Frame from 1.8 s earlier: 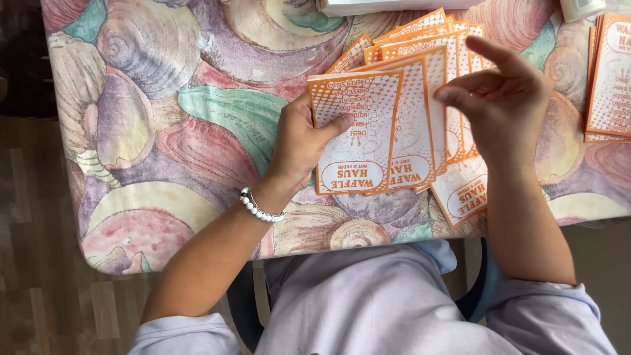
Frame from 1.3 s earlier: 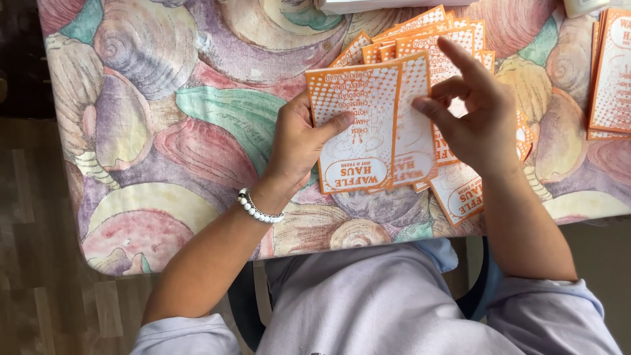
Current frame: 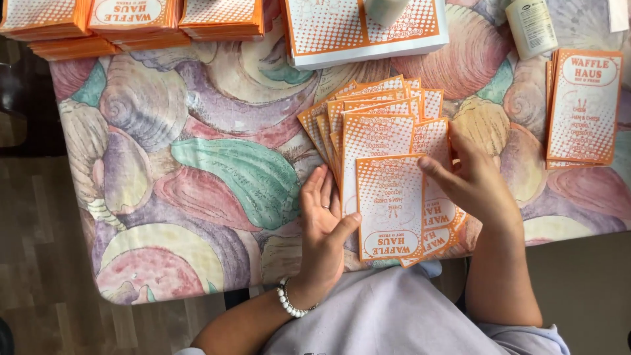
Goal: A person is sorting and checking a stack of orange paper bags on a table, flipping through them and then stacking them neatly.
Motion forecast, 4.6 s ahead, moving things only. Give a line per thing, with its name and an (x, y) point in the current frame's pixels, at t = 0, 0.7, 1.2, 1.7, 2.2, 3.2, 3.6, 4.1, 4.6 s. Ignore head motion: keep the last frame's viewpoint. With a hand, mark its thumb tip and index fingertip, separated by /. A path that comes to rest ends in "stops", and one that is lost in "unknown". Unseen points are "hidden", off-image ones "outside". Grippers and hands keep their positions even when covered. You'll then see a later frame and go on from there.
stack of orange and white paper bags: (389, 173) (394, 177) (417, 110) (398, 131) (296, 120) (312, 130) (308, 138) (296, 130) (272, 145)
single orange and white paper bag: hidden hidden (384, 143) (384, 143) (384, 143) (384, 143) (384, 143) (384, 143) (373, 152)
left hand: (357, 215)/(319, 170) (365, 231)/(338, 173) (393, 153)/(363, 98) (366, 168)/(359, 134) (294, 147)/(263, 99) (294, 148)/(283, 112) (292, 136)/(277, 110) (272, 140)/(259, 114) (233, 130)/(234, 106)
right hand: (421, 162)/(430, 142) (409, 174)/(417, 116) (429, 142)/(459, 91) (398, 161)/(408, 135) (407, 150)/(416, 141) (424, 148)/(429, 149) (425, 168)/(440, 123) (380, 187)/(416, 143) (370, 158)/(430, 106)

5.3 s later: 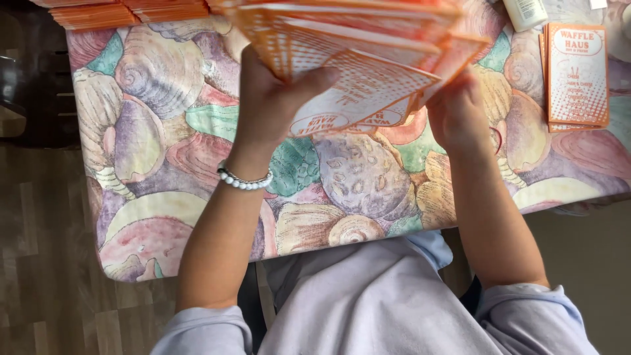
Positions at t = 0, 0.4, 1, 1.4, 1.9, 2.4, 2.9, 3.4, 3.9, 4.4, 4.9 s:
stack of orange and white paper bags: (355, 64) (396, 70) (401, 84) (393, 81) (389, 87) (387, 111) (387, 94) (389, 93) (385, 87) (389, 93) (391, 95)
left hand: (340, 70)/(323, 66) (364, 121)/(322, 17) (391, 136)/(325, 25) (399, 136)/(325, 14) (395, 135)/(305, 17) (386, 153)/(327, 42) (379, 144)/(315, 36) (387, 151)/(323, 38) (377, 153)/(321, 40) (382, 154)/(327, 49) (379, 157)/(334, 59)
right hand: (441, 71)/(415, 46) (378, 108)/(396, 71) (406, 138)/(458, 28) (514, 126)/(478, 13) (539, 95)/outside (428, 89)/(418, 64) (527, 102)/(450, 12) (476, 170)/(450, 28) (561, 72)/outside (506, 72)/(434, 1) (591, 63)/outside

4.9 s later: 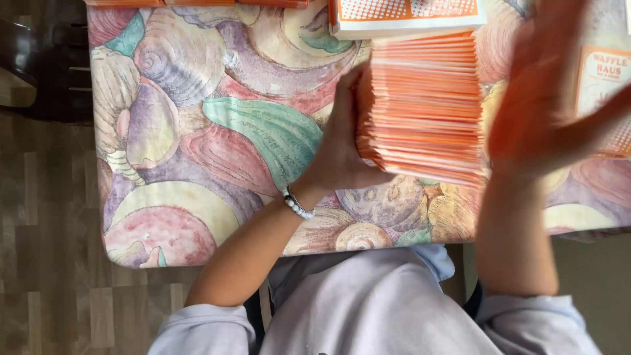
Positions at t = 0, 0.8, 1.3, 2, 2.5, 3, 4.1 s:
stack of orange and white paper bags: (424, 108) (433, 111) (429, 109) (434, 112) (439, 111) (434, 115) (470, 56)
left hand: (403, 171)/(368, 65) (415, 163)/(375, 69) (417, 160)/(375, 71) (422, 141)/(382, 110) (422, 152)/(385, 60) (411, 146)/(382, 99) (373, 125)/(351, 13)
right hand: outside (574, 136)/(519, 40) (629, 212)/(557, 22) (520, 174)/(472, 100) (460, 167)/(433, 110) (423, 147)/(410, 112) (483, 80)/(495, 47)

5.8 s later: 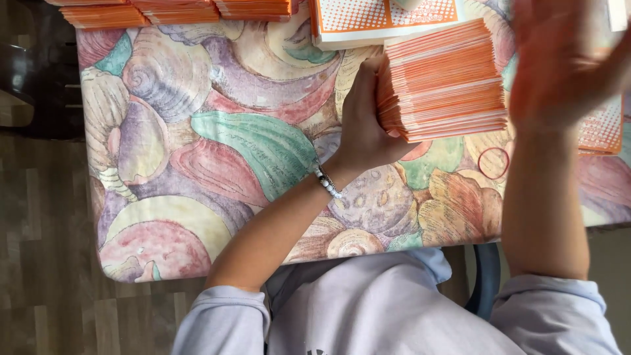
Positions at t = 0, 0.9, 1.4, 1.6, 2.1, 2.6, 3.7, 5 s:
stack of orange and white paper bags: (441, 83) (447, 85) (457, 79) (450, 86) (438, 91) (441, 91) (432, 137) (442, 137)
left hand: (429, 121)/(401, 70) (436, 112)/(405, 83) (434, 65)/(426, 17) (439, 75)/(441, 51) (428, 90)/(437, 52) (426, 71)/(433, 45) (369, 165)/(410, 96) (375, 163)/(421, 94)

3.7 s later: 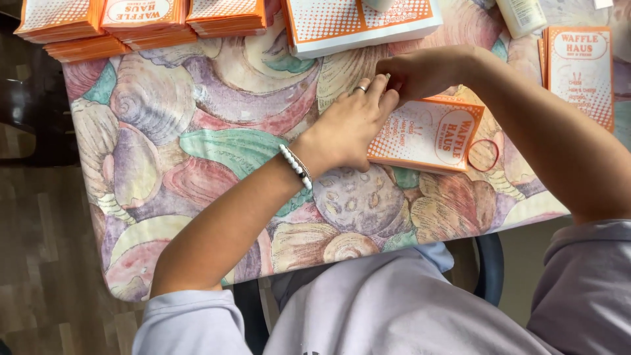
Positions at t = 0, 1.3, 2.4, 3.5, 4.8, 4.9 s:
stack of orange and white paper bags: (422, 133) (432, 133) (424, 107) (422, 106) (397, 95) (402, 96)
left hand: (362, 167)/(396, 95) (367, 164)/(406, 92) (373, 136)/(363, 97) (395, 147)/(385, 76) (382, 134)/(359, 72) (379, 122)/(362, 81)
right hand: (398, 97)/(396, 93) (420, 116)/(423, 103) (555, 111)/(493, 49) (385, 110)/(377, 106) (437, 65)/(432, 78) (449, 69)/(444, 88)

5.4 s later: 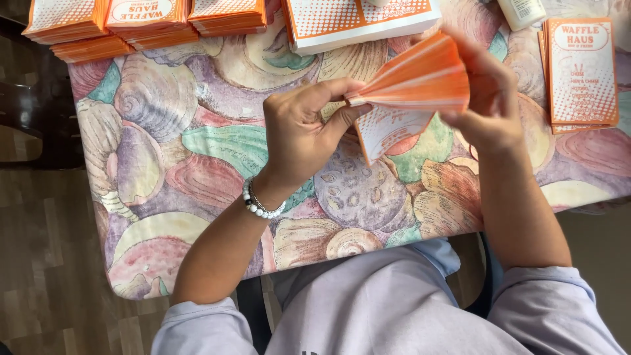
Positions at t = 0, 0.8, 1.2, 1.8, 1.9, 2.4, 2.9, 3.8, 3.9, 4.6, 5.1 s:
stack of orange and white paper bags: (409, 97) (384, 96) (403, 93) (404, 97) (407, 102) (416, 99) (411, 98) (413, 96) (414, 98) (404, 96) (411, 117)
left hand: (370, 107)/(362, 87) (379, 141)/(355, 59) (392, 128)/(362, 103) (396, 142)/(347, 76) (405, 151)/(334, 45) (407, 135)/(365, 70) (407, 130)/(371, 90) (398, 113)/(370, 109) (402, 112)/(373, 108) (428, 157)/(382, 35) (384, 113)/(371, 106)
right hand: (445, 105)/(443, 60) (412, 81)/(431, 64) (421, 131)/(435, 21) (448, 99)/(441, 37) (445, 110)/(448, 29) (477, 134)/(475, 24) (372, 189)/(368, 84) (466, 145)/(465, 30) (434, 143)/(484, 32) (438, 108)/(451, 92) (439, 105)/(471, 58)

